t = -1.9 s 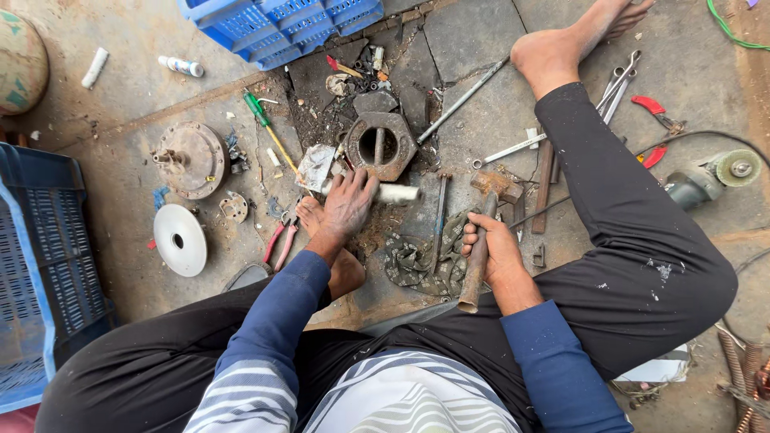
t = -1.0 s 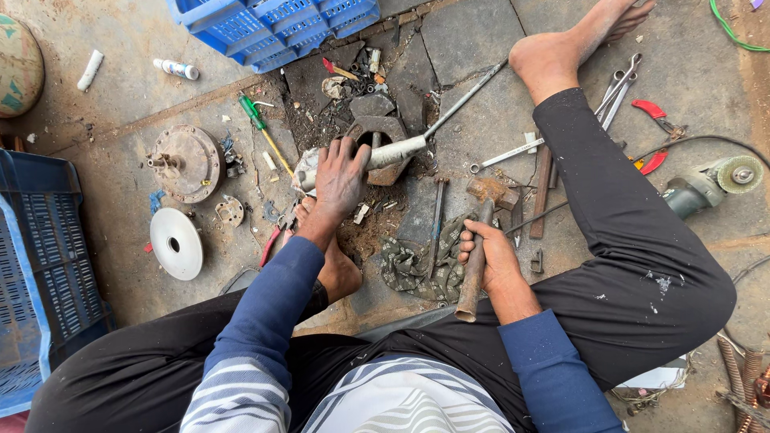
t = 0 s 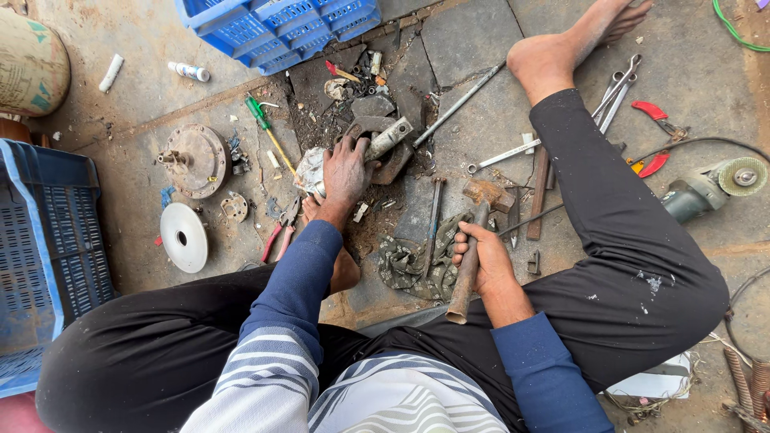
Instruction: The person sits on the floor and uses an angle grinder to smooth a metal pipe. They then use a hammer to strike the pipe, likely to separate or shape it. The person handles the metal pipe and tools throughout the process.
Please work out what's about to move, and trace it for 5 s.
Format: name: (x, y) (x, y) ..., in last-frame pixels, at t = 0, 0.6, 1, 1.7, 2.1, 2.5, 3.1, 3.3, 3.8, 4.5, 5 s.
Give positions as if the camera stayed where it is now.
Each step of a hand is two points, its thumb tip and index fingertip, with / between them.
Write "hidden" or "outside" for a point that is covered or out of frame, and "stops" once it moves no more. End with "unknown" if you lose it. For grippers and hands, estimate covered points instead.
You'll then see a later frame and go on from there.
off-white metal pipe: (372, 149) (371, 147) (371, 150) (380, 147) (376, 155) (369, 166) (381, 170) (379, 169) (387, 164) stops
metal-handled hammer: (476, 233) (482, 244) (482, 247) (514, 253) (521, 244) (505, 245) (403, 200) (371, 192) (390, 163) (403, 158) (387, 173)
left hand: (380, 164)/(365, 140) (377, 162)/(364, 142) (376, 166)/(362, 148) (379, 161)/(369, 151) (377, 179)/(340, 158) (366, 194)/(339, 177) (359, 190)/(343, 178) (349, 184)/(343, 174) (353, 181)/(346, 171) (351, 181)/(339, 159) (353, 186)/(339, 162)
right hand: (464, 222)/(464, 227) (465, 226)/(465, 230) (461, 226)/(461, 229) (468, 227)/(465, 230) (473, 227)/(469, 230) (476, 229)/(473, 231) (445, 218)/(455, 216) (427, 192)/(436, 200) (501, 166)/(479, 148) (533, 159)/(505, 146) (459, 171)/(480, 190)

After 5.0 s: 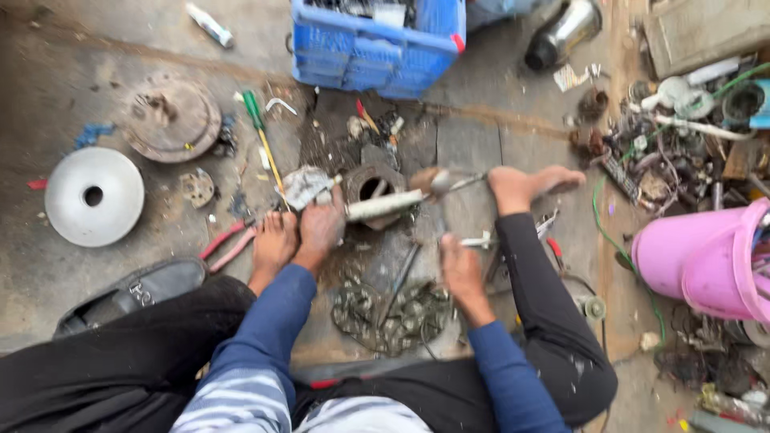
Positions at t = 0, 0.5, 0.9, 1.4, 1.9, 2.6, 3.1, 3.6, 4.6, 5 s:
off-white metal pipe: (374, 207) (369, 203) (361, 202) (382, 201) (474, 207) (466, 229) (444, 213) (374, 199) (388, 205) (418, 199)
metal-handled hammer: (443, 219) (450, 226) (488, 214) (471, 269) (464, 277) (471, 272) stops
short metal pipe end piece: hidden hidden (431, 137) (431, 137) (431, 137) (431, 137) (431, 137) (431, 137) (530, 212) (546, 244)
left hand: (334, 210)/(333, 184) (327, 212)/(325, 185) (327, 210)/(325, 181) (381, 230)/(359, 208) (486, 231)/(478, 200) (485, 234)/(478, 205) (456, 223)/(448, 199) (399, 217)/(389, 201) (400, 227)/(389, 206) (401, 212)/(420, 178)
right hand: (446, 242)/(446, 263) (437, 255)/(436, 240) (486, 240)/(476, 253) (442, 269)/(446, 278) (435, 278)/(443, 287) (431, 284)/(443, 292) (429, 285)/(444, 292) (434, 180)/(434, 163) (521, 223)/(527, 208) (557, 259)/(547, 240)

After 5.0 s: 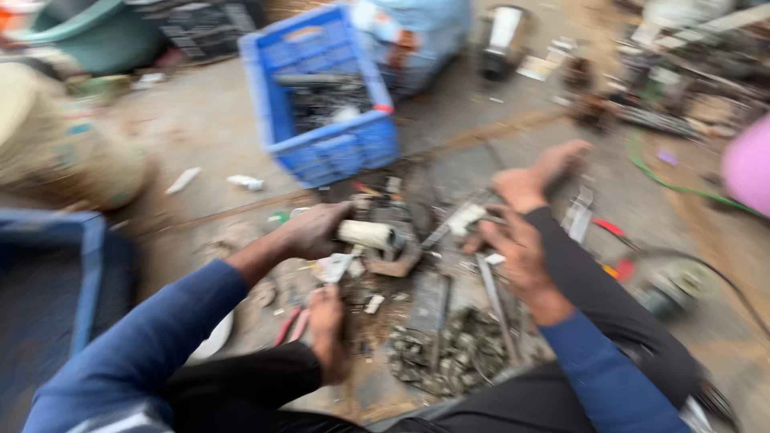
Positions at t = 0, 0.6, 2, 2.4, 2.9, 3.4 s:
off-white metal pipe: (363, 235) (374, 259) (349, 221) (335, 221) (333, 216) (345, 212)
short metal pipe end piece: (467, 219) (467, 218) outside outside outside outside
left hand: (353, 250)/(357, 219) (350, 277)/(356, 245) (368, 234)/(361, 231) (372, 230)/(366, 226) (369, 230)/(364, 230) (361, 235)/(355, 231)
right hand: (491, 227)/(484, 215) (470, 221)/(479, 207) outside outside outside outside

